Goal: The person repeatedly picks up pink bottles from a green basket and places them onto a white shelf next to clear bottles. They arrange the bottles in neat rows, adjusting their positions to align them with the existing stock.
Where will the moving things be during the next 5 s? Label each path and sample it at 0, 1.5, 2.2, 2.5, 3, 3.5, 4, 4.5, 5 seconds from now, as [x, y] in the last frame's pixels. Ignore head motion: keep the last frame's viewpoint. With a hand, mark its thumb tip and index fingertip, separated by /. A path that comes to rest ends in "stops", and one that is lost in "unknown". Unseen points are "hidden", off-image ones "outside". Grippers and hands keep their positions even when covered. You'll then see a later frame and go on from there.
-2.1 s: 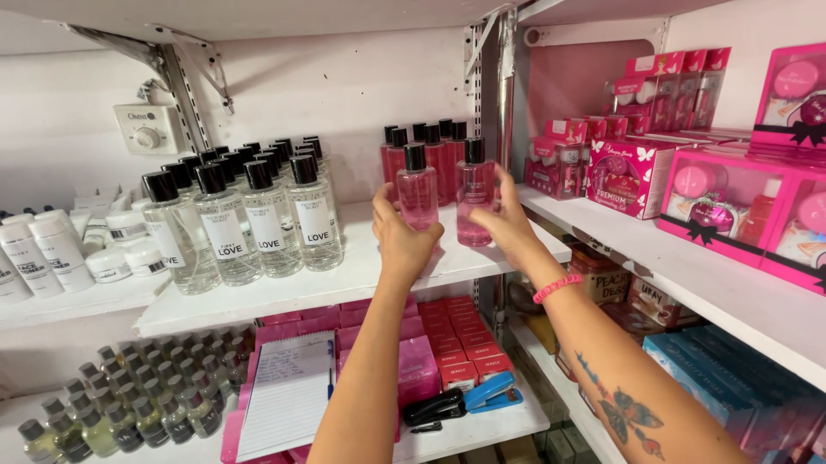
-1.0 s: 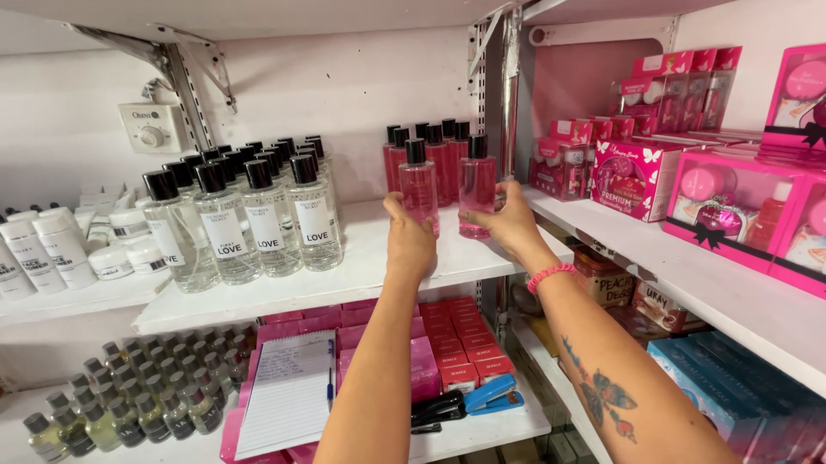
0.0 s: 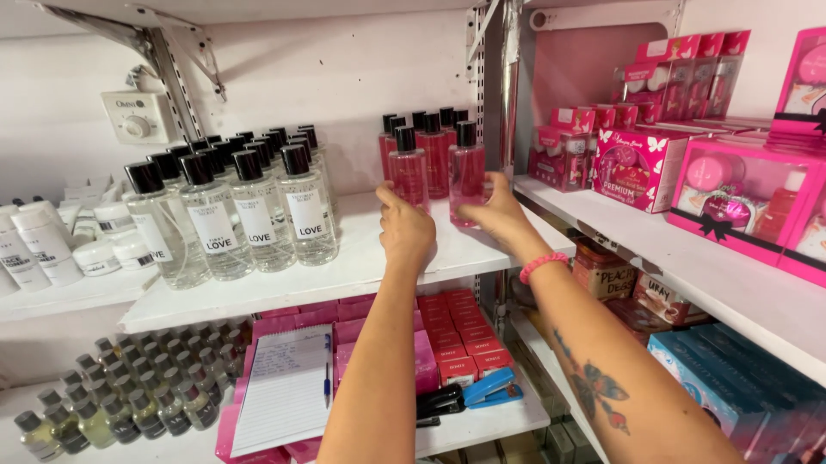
pink bottle with black cap: [408, 173] [395, 156] [401, 155] [403, 151] [399, 179] stops
pink bottle with black cap: [466, 175] [458, 158] [435, 156] [434, 155] [444, 175] hidden hidden hidden hidden
left hand: [422, 209]/[388, 186] [406, 192]/[381, 169] [419, 196]/[391, 177] [418, 200]/[398, 176] [434, 214]/[425, 194] outside outside outside outside
right hand: [451, 211]/[478, 185] [455, 197]/[475, 177] [447, 203]/[438, 180] [445, 203]/[444, 180] [464, 232]/[463, 207] outside outside outside outside

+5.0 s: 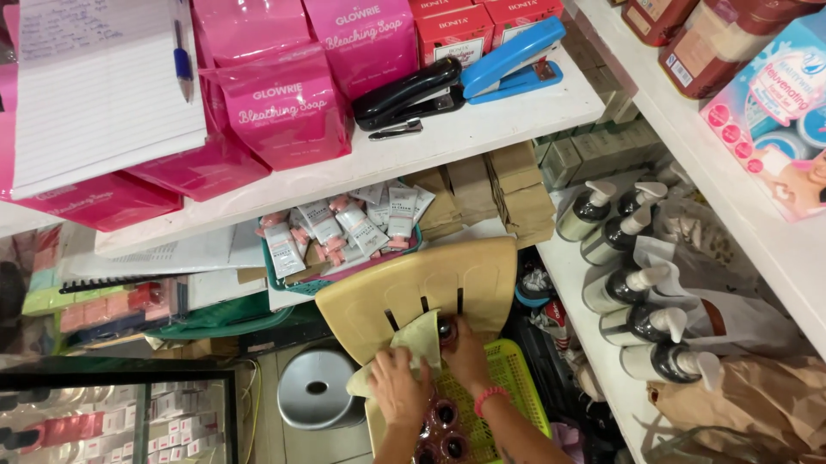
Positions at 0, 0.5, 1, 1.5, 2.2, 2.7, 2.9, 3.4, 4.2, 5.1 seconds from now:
pink bottle with black cap: hidden [401, 332] [404, 344] [419, 324] hidden hidden hidden hidden hidden hidden
pink bottle with black cap: [447, 333] [460, 330] [455, 340] [517, 327] hidden hidden hidden hidden hidden hidden
pale yellow-green cloth: [405, 351] [378, 367] [344, 414] stops
left hand: [425, 362]/[406, 352] [435, 384]/[427, 365] [420, 347]/[393, 335] [431, 326]/[398, 277] unknown
right hand: [441, 346]/[452, 317] [451, 340]/[468, 315] [458, 348]/[467, 317] [536, 314]/[525, 270] unknown

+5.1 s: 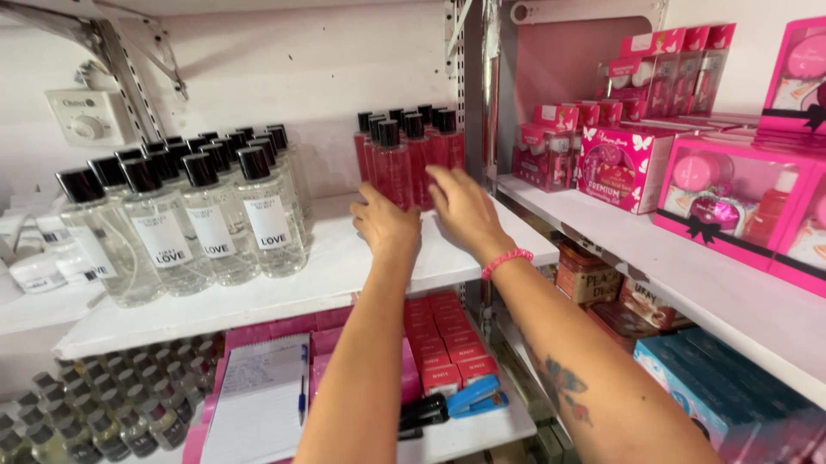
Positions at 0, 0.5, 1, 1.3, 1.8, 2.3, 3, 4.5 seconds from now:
pink bottle with black cap: [391, 165] [363, 202] stops
pink bottle with black cap: hidden hidden hidden hidden outside outside outside [402, 217]
pink bottle with black cap: hidden hidden hidden hidden outside outside outside [452, 219]
left hand: [414, 211]/[366, 185] [414, 419]/[408, 399] outside outside outside outside outside [427, 206]/[374, 186]
right hand: [430, 190]/[428, 167] [461, 351]/[460, 335] outside outside outside outside outside [437, 196]/[467, 166]

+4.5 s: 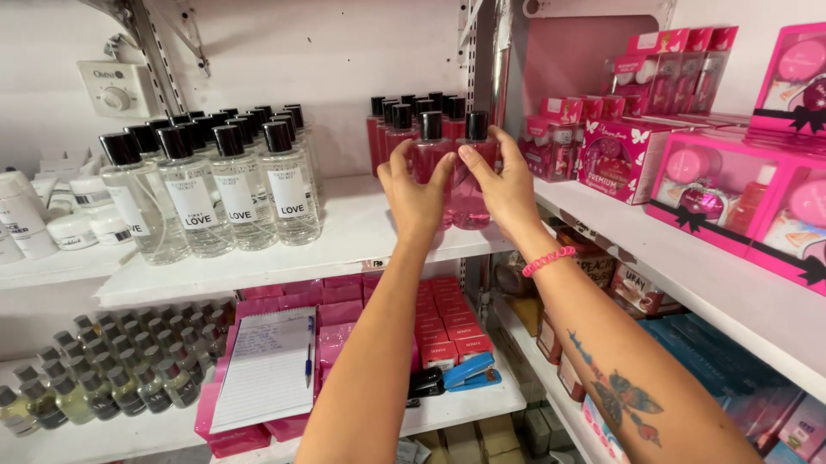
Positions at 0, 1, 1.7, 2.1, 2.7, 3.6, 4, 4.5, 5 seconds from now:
pink bottle with black cap: [474, 171] [478, 158] [466, 155] [473, 151] [470, 142] stops
left hand: [454, 158]/[408, 140] [454, 197]/[404, 174] [453, 194]/[404, 174] [449, 198]/[403, 176] [445, 190]/[408, 175] [411, 194]/[373, 166] [412, 194]/[382, 177] [408, 195]/[378, 177] [409, 193]/[376, 175]
right hand: [463, 148]/[488, 126] [477, 185]/[498, 152] [458, 197]/[476, 164] [468, 191]/[488, 170] [437, 181]/[465, 171] [435, 189]/[465, 184] [426, 194]/[458, 188] [430, 194]/[461, 172] [428, 191]/[443, 179]

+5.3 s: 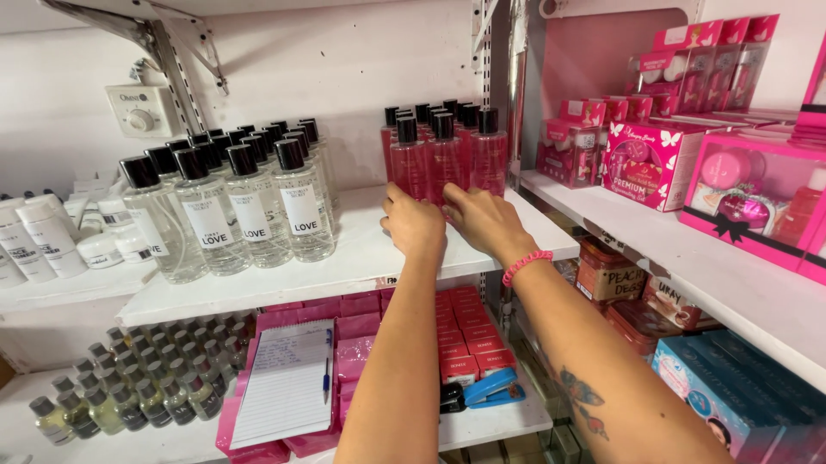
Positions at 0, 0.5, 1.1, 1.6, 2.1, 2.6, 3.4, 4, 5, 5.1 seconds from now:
pink bottle with black cap: [408, 160] [407, 155] [405, 218] stops
pink bottle with black cap: [444, 160] [450, 183] stops
pink bottle with black cap: [488, 152] [487, 144] [478, 238] [478, 238] [478, 238] [478, 238] [478, 238] hidden hidden hidden
pink bottle with black cap: hidden hidden hidden outside outside outside [449, 401] [421, 225] [427, 204] [432, 202]
pink bottle with black cap: hidden hidden hidden outside outside outside [558, 421] [488, 224] [496, 204] [496, 202]
left hand: [427, 205]/[392, 188] [424, 207]/[392, 188] [428, 377]/[424, 349] outside outside outside [447, 395]/[410, 327] [430, 210]/[399, 185] [449, 239]/[390, 187] [450, 240]/[394, 189]
right hand: [445, 208]/[450, 197] [464, 190]/[485, 166] [480, 346]/[489, 336] outside outside outside [580, 432]/[572, 346] [477, 199]/[489, 176] [477, 232]/[521, 183] [472, 232]/[521, 186]

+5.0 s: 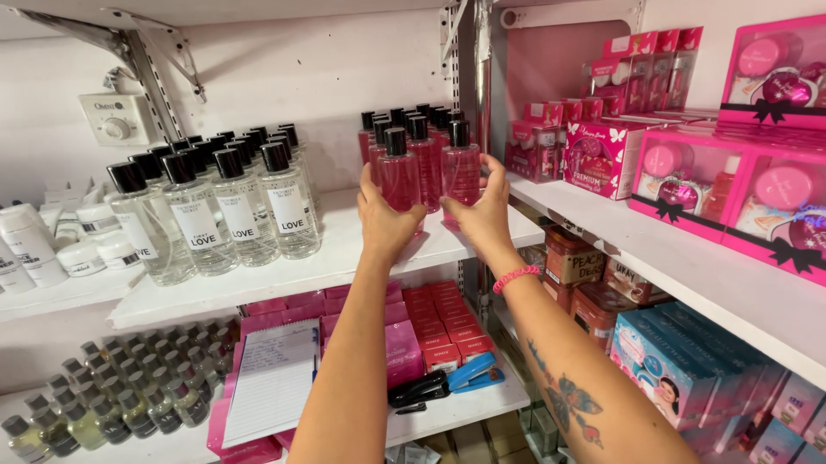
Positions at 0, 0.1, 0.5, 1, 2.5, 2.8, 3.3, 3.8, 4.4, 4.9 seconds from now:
pink bottle with black cap: [399, 178] [403, 176] [406, 177] [423, 177] hidden hidden hidden [445, 171] stops
pink bottle with black cap: [460, 174] [460, 172] [467, 169] [468, 166] hidden hidden hidden [480, 177] stops
pink bottle with black cap: outside outside outside outside outside outside outside outside [435, 216] [413, 188]
left hand: [420, 209]/[364, 163] [421, 209]/[368, 165] [424, 213]/[374, 166] [434, 217]/[399, 177] outside outside outside outside [413, 270]/[401, 237] [426, 218]/[393, 200]
right hand: [444, 201]/[481, 155] [440, 201]/[481, 158] [457, 193]/[485, 160] [467, 190]/[484, 157] outside outside outside outside [425, 268]/[450, 211] [406, 225]/[446, 186]

